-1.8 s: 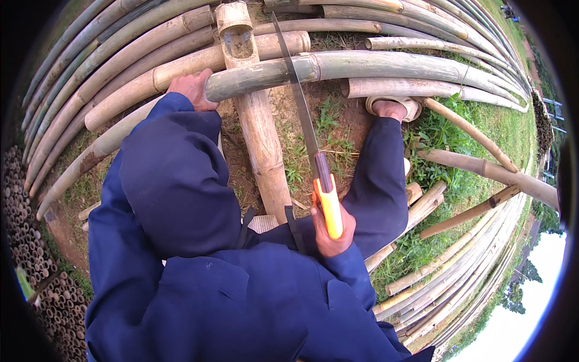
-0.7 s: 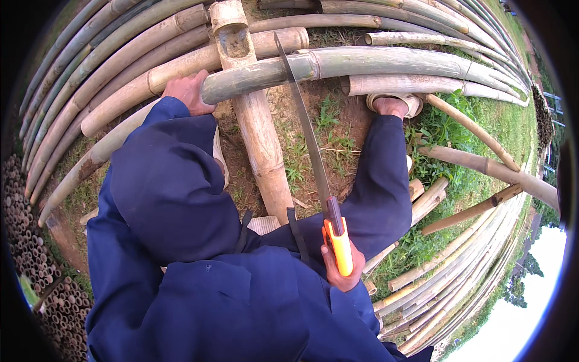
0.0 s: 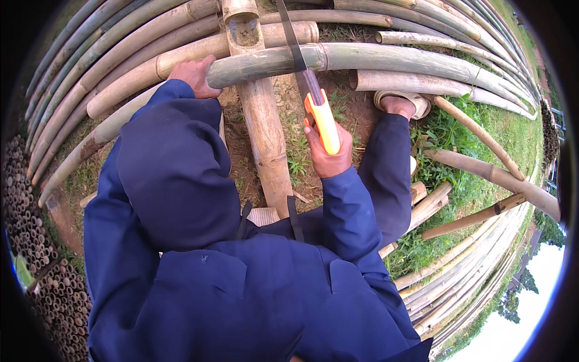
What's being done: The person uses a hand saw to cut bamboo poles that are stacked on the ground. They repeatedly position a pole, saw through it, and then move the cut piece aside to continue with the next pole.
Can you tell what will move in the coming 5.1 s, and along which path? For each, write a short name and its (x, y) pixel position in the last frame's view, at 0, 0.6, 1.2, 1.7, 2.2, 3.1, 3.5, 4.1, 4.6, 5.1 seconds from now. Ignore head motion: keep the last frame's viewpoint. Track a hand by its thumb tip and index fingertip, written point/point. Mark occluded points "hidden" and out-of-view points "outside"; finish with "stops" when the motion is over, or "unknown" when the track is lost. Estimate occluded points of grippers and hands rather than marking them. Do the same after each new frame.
hand saw with orange handle: (305, 72) (320, 161) (323, 168) (321, 166) (316, 167) (304, 97) (301, 54) (298, 80) (298, 70) (296, 61)
right hand: (305, 141)/(310, 137) (315, 215)/(322, 199) (322, 222)/(329, 201) (319, 209)/(324, 195) (313, 215)/(319, 198) (307, 169)/(309, 160) (299, 116)/(304, 117) (305, 150)/(309, 145) (301, 135)/(306, 133) (300, 130)/(305, 129)

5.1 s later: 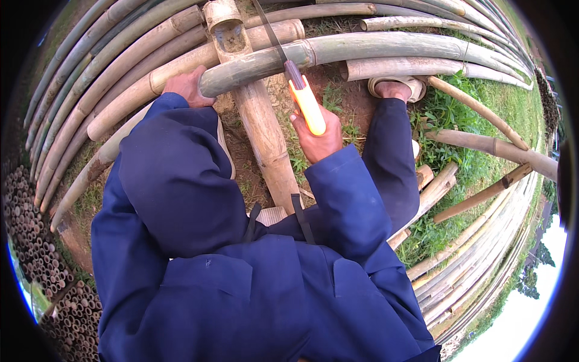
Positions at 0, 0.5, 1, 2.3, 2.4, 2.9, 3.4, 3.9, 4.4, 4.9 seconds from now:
hand saw with orange handle: (287, 62) (292, 61) (290, 67) (295, 88) (315, 145) (315, 142) (310, 144) (307, 136) (311, 115) (311, 111)
bamboo pole with brown scar: (115, 145) (118, 140) (92, 167) (98, 164) (96, 173) (120, 139) stops
long grey-green bamboo pole: (414, 44) (419, 51) (390, 54) (411, 49) (401, 39) (414, 45) stops
right hand: (299, 128)/(304, 127) (298, 121)/(302, 118) (299, 130)/(302, 126) (309, 157)/(313, 147) (327, 207)/(328, 193) (317, 196)/(318, 178) (311, 188)/(313, 178) (313, 194)/(316, 179) (326, 182)/(328, 170) (325, 177)/(326, 164)

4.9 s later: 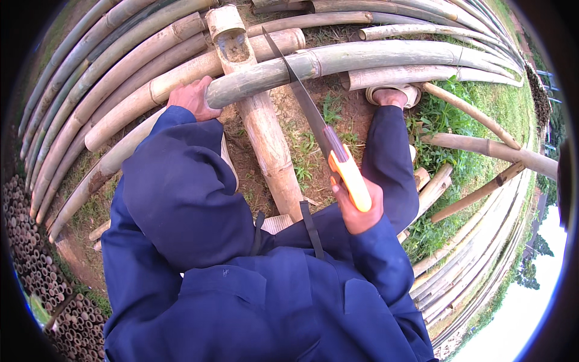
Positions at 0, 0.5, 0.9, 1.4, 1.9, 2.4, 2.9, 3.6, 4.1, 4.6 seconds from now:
hand saw with orange handle: (319, 123) (309, 131) (301, 101) (299, 91) (310, 92) (308, 85) (302, 75) (320, 150) (329, 161) (340, 202)
bamboo pole with brown scar: (120, 153) (118, 153) (116, 155) (114, 158) (140, 135) (142, 132) (126, 148) (118, 155) (111, 164) (110, 163)
long grey-green bamboo pole: (414, 52) (417, 53) (426, 60) (422, 58) (420, 57) (425, 60) (425, 56) (416, 52) (428, 62) (428, 63)
left hand: (216, 111)/(209, 86) (215, 112)/(208, 88) (216, 109)/(209, 85) (216, 110)/(209, 86) (228, 106)/(219, 83) (233, 105)/(222, 83) (222, 109)/(215, 86) (216, 111)/(208, 87) (214, 113)/(208, 88) (212, 106)/(206, 83)
right hand: (334, 187)/(334, 174) (314, 185)/(316, 176) (303, 156)/(307, 153) (309, 152)/(313, 146) (326, 143)/(325, 143) (330, 133)/(332, 141) (317, 132)/(319, 124) (325, 199)/(328, 189) (338, 216)/(341, 210) (355, 267)/(358, 257)

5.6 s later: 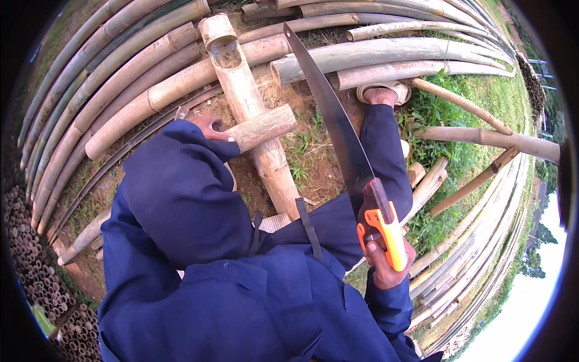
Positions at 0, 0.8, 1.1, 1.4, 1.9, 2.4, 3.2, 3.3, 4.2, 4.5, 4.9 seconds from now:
hand saw with orange handle: (353, 163) (405, 172) (440, 200) (395, 230) (419, 158) hidden hidden hidden hidden hidden hidden
bamboo pole with brown scar: (98, 226) (96, 140) (103, 137) (111, 165) (107, 140) (132, 161) (150, 146) (151, 146) (98, 35) (102, 13) (89, 26)
left hand: (227, 143)/(220, 131) (187, 88)/(180, 59) (190, 101)/(184, 73) (201, 108)/(194, 82) (183, 83)/(172, 59) (220, 123)/(206, 97) (91, 190)/(104, 179) (91, 191)/(103, 178) (109, 161)/(115, 160) (121, 198)/(112, 188) (153, 152)/(156, 150)
right hand: (369, 246)/(373, 231) (396, 232)/(401, 233) (423, 241)/(430, 236) (387, 233)/(392, 231) (387, 232)/(390, 225) (279, 100)/(263, 48) (347, 66)/(330, 28) (350, 70)/(336, 32) outside outside outside/(285, 8)

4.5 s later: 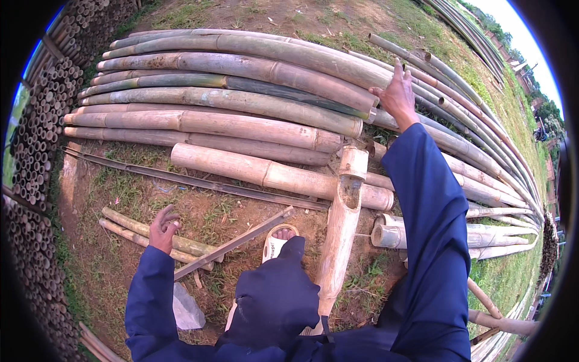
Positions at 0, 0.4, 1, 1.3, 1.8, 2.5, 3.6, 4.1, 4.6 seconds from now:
bamboo pole with brown scar: (285, 52) (266, 51) hidden hidden hidden hidden hidden hidden hidden
long grey-green bamboo pole: (479, 240) (479, 240) (479, 240) (479, 240) (488, 254) (485, 260) (469, 262) (467, 266) (392, 220)
left hand: (175, 222)/(171, 205) (240, 220)/(241, 218) (380, 303)/(390, 282) (403, 221)/(400, 202) (393, 240)/(387, 211) (332, 213)/(336, 181) (351, 245)/(358, 212) (313, 225)/(318, 200) (138, 181)/(146, 158)
right hand: (374, 89)/(399, 60) (409, 174)/(411, 186) (383, 336)/(399, 325) (390, 335)/(397, 331) (394, 335)/(402, 331) (392, 333)/(400, 330) (392, 336)/(402, 330) (394, 335)/(405, 329) (396, 333)/(406, 326)

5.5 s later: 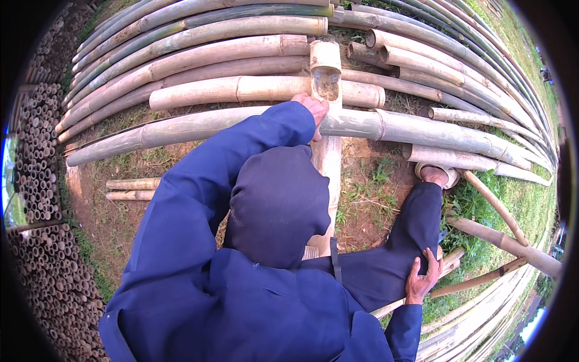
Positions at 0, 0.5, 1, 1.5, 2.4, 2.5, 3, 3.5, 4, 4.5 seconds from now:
long grey-green bamboo pole: (389, 126) (353, 114) (344, 148) (349, 152) (315, 108) (308, 107) (288, 111) (274, 112) (298, 110) (294, 107)
short flat bamboo slat: (208, 170) (208, 170) (208, 170) (208, 170) (208, 170) (208, 170) (200, 190) (173, 181) stops
long thin dark bamboo strip: (93, 148) (93, 148) (93, 148) (93, 148) (93, 148) (93, 148) (93, 148) (93, 148) (204, 134) (185, 133)
left hand: (312, 135)/(315, 110) (192, 132)/(197, 104) (190, 166)/(190, 140) (192, 167)/(190, 136) (176, 138)/(163, 119) (202, 156)/(187, 138) (216, 189)/(214, 178) (199, 173)/(200, 164) (226, 128)/(215, 119) (226, 135)/(224, 119)
right hand: (418, 259)/(428, 249) (418, 260)/(428, 248) (421, 250)/(431, 238) (383, 175)/(390, 137) (346, 128)/(349, 95) (346, 127)/(350, 95) (342, 136)/(341, 98) (303, 137)/(291, 113) (336, 132)/(333, 99) (339, 121)/(334, 91)

